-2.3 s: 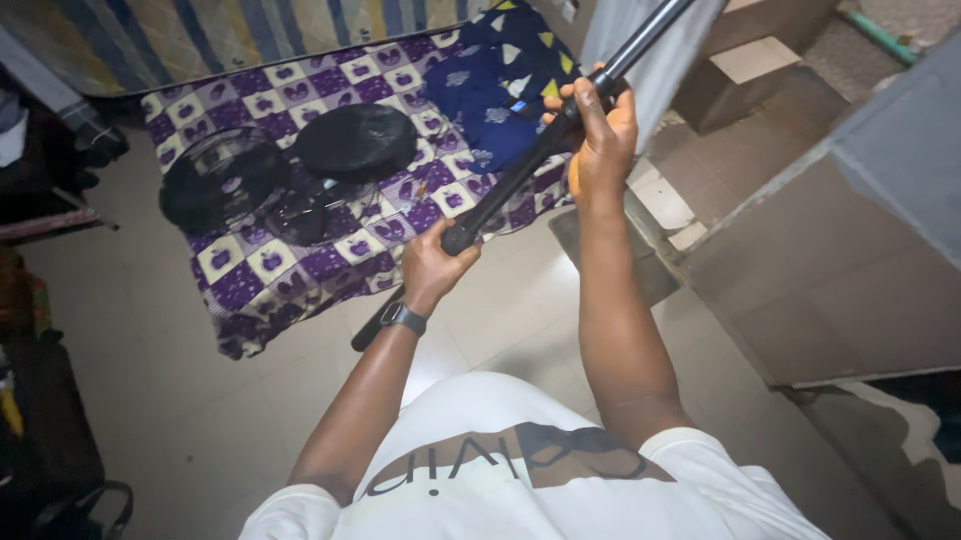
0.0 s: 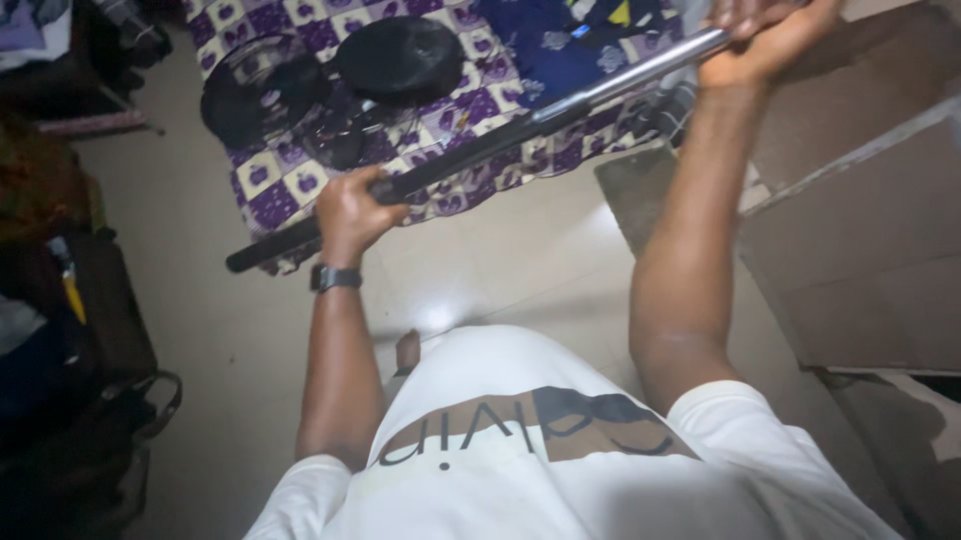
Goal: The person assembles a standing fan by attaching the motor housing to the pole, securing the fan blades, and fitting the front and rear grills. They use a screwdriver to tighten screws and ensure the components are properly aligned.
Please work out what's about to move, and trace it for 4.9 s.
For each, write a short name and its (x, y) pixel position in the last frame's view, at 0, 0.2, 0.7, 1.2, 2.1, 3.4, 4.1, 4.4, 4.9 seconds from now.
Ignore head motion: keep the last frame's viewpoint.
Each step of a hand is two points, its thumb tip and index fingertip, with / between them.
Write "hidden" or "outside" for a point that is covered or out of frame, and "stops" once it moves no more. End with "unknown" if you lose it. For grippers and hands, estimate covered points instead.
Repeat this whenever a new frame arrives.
black telescopic fan pole: (488, 145) (497, 148) (477, 143) (444, 125) (306, 194) (322, 117) (317, 154) (346, 146) (386, 153)
metal bolt with round washer: (458, 102) (458, 102) (458, 102) (458, 102) (458, 102) (458, 102) (455, 112) (435, 14) (364, 41)
left hand: (403, 211)/(387, 179) (399, 223)/(393, 198) (432, 204)/(421, 185) (418, 182)/(399, 164) (359, 186)/(364, 191) (391, 134)/(393, 136) (346, 145)/(348, 144) (332, 134)/(343, 137) (350, 160)/(387, 154)

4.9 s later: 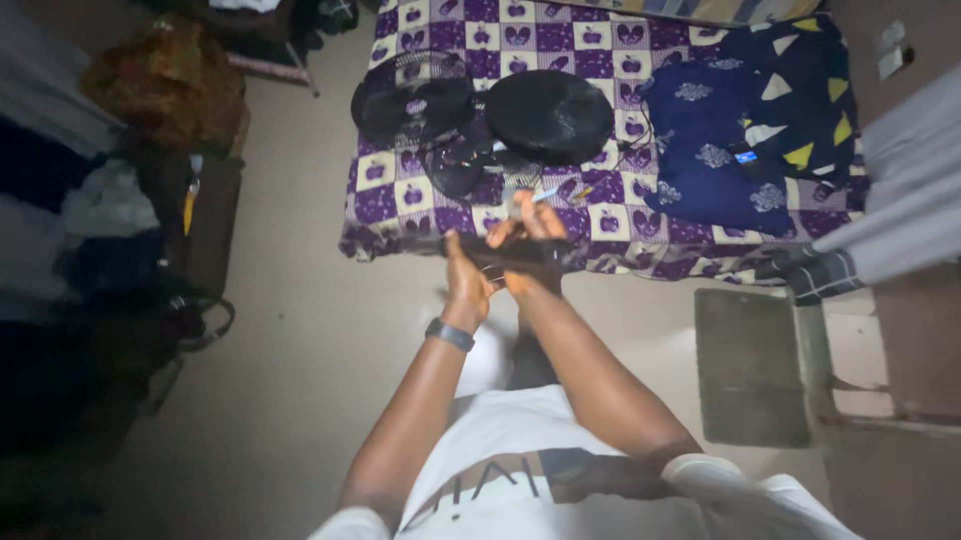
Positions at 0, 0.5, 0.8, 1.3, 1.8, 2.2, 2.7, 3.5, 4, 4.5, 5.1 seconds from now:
black telescopic fan pole: (488, 251) (553, 247) (569, 243) (620, 270) (620, 284) (612, 281) (610, 282) (602, 214) (556, 273) (597, 204) (602, 212)
metal bolt with round washer: (524, 201) (587, 207) (641, 203) (689, 181) (652, 172) (646, 171) (639, 173) (641, 173) (622, 193) (615, 193) (611, 200)
left hand: (452, 236)/(484, 236) (577, 261)/(550, 201) (600, 238)/(578, 206) (684, 202)/(677, 169) (636, 176)/(631, 177) (633, 174)/(628, 171) (619, 175)/(613, 170) (634, 200)/(625, 190) (638, 201)/(617, 181) (622, 197)/(605, 178) (622, 210)/(596, 162)
right hand: (534, 201)/(524, 202) (576, 213)/(564, 214) (636, 209)/(626, 202) (699, 176)/(680, 161) (661, 177)/(653, 157) (665, 170)/(649, 149) (669, 176)/(656, 160) (658, 165)/(644, 156) (635, 186)/(621, 182) (630, 185)/(619, 179) (623, 190)/(613, 173)

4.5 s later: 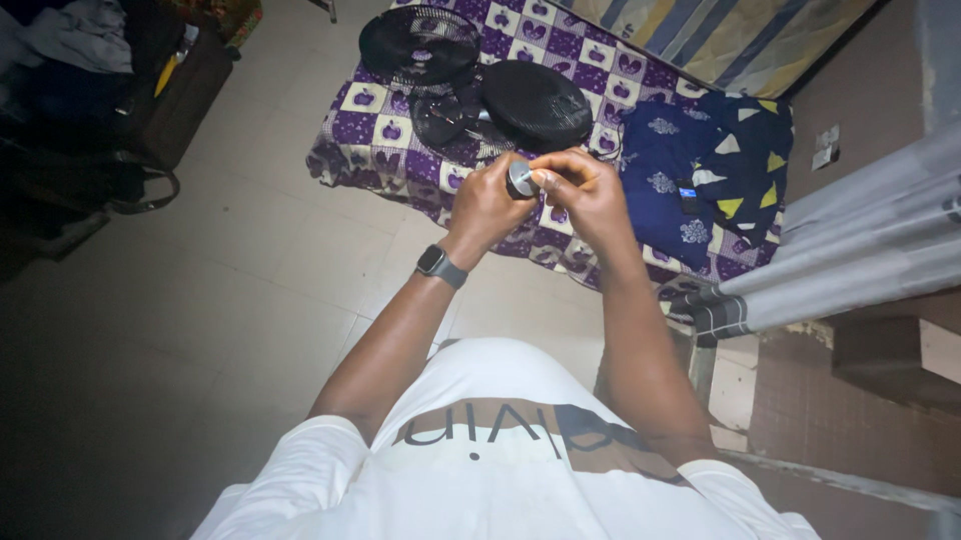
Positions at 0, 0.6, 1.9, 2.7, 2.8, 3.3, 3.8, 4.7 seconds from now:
black telescopic fan pole: (515, 191) (516, 198) (513, 197) (501, 197) (498, 193) (493, 195) (495, 195) (441, 245)
metal bolt with round washer: (522, 179) (516, 182) (517, 188) (505, 188) stops
left hand: (537, 190)/(526, 169) (533, 202)/(521, 152) (531, 202)/(525, 147) (519, 200)/(512, 140) (520, 200)/(511, 138) (516, 198)/(502, 137) (512, 196)/(499, 139) (517, 205)/(504, 143)
right hand: (539, 176)/(534, 171) (532, 179)/(528, 163) (534, 177)/(525, 164) (534, 204)/(519, 194) (523, 207)/(506, 193) (526, 207)/(503, 193) (521, 205)/(497, 184) (531, 198)/(514, 177)

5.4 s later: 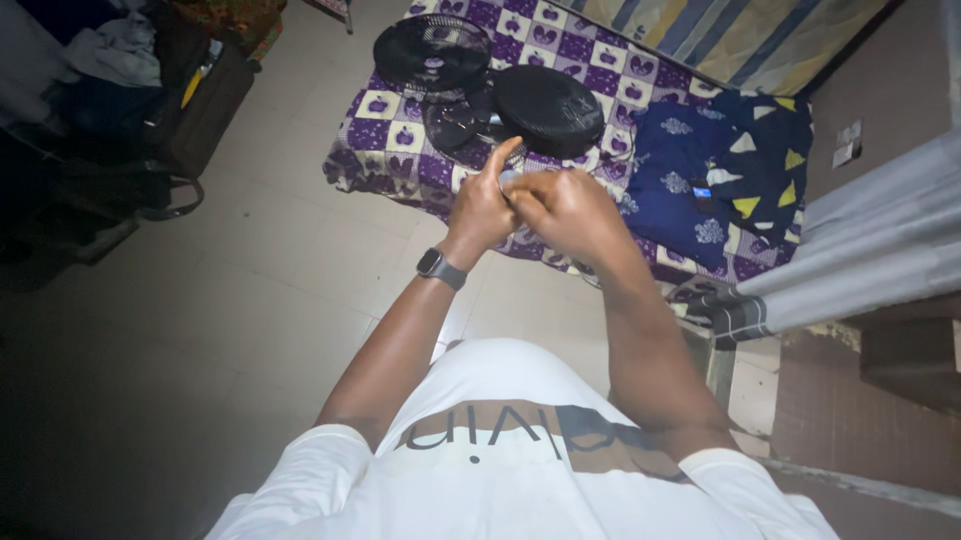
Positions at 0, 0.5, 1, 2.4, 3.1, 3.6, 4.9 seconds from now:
black telescopic fan pole: (508, 195) (512, 196) (512, 202) (508, 208) (509, 212) (516, 223) (504, 283)
metal bolt with round washer: (510, 181) (518, 185) (516, 190) (512, 194) (512, 200) (519, 214) (555, 226)
left hand: (526, 200)/(516, 136) (531, 200)/(518, 133) (527, 202)/(518, 138) (525, 209)/(515, 147) (525, 214)/(518, 153) (535, 238)/(537, 215) (564, 253)/(582, 184)
right hand: (524, 198)/(519, 195) (550, 204)/(531, 193) (532, 198)/(514, 180) (529, 221)/(508, 195) (530, 218)/(502, 191) (509, 198)/(506, 182) (558, 230)/(565, 216)

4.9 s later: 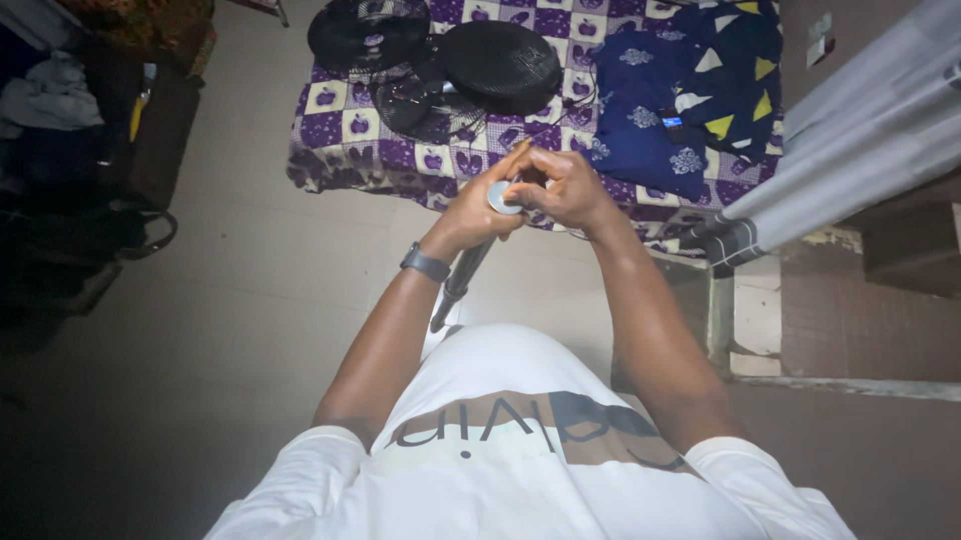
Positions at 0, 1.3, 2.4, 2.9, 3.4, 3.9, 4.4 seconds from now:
black telescopic fan pole: (468, 264) (461, 210) (404, 122) (412, 69) (394, 62) (388, 53) (374, 37)
metal bolt with round washer: (505, 197) (371, 125) (310, 4) hidden hidden hidden hidden
left hand: (521, 221)/(525, 147) (411, 170)/(405, 162) (372, 102)/(374, 112) (330, 35)/(332, 36) (335, 19)/(346, 16) (343, 20)/(348, 24) (333, 30)/(344, 20)
right hand: (508, 199)/(512, 184) (454, 239)/(475, 227) (405, 138)/(416, 150) (405, 70)/(413, 80) (389, 44)/(397, 49) (376, 60)/(387, 52) (379, 54)/(387, 53)

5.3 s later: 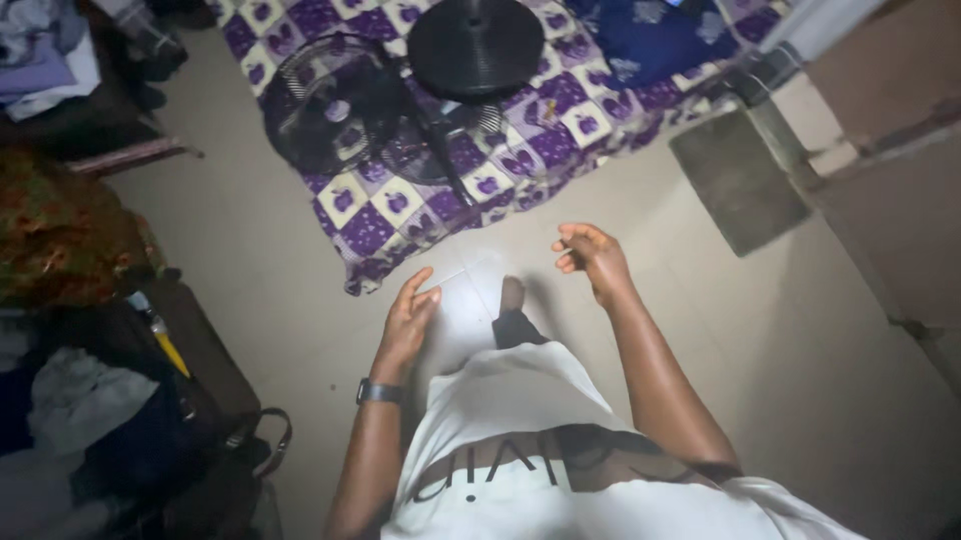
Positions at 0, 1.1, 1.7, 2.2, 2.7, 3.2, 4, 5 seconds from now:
round black ribbed fan base: (475, 46) (475, 46) (475, 46) (475, 46) (475, 46) (513, 91) (485, 32) (405, 112)
left hand: (437, 292)/(428, 267) (757, 217)/(738, 187) (732, 224)/(717, 209) (653, 214)/(652, 212) (664, 135)/(645, 119) (653, 20)/(627, 3) (626, 108)/(605, 105) (579, 175)/(575, 124)
right hand: (567, 235)/(561, 229) (937, 201)/(908, 191) (934, 203)/(905, 193) (848, 186)/(821, 181) (707, 89)/(686, 93) (583, 66)/(581, 72) outside outside

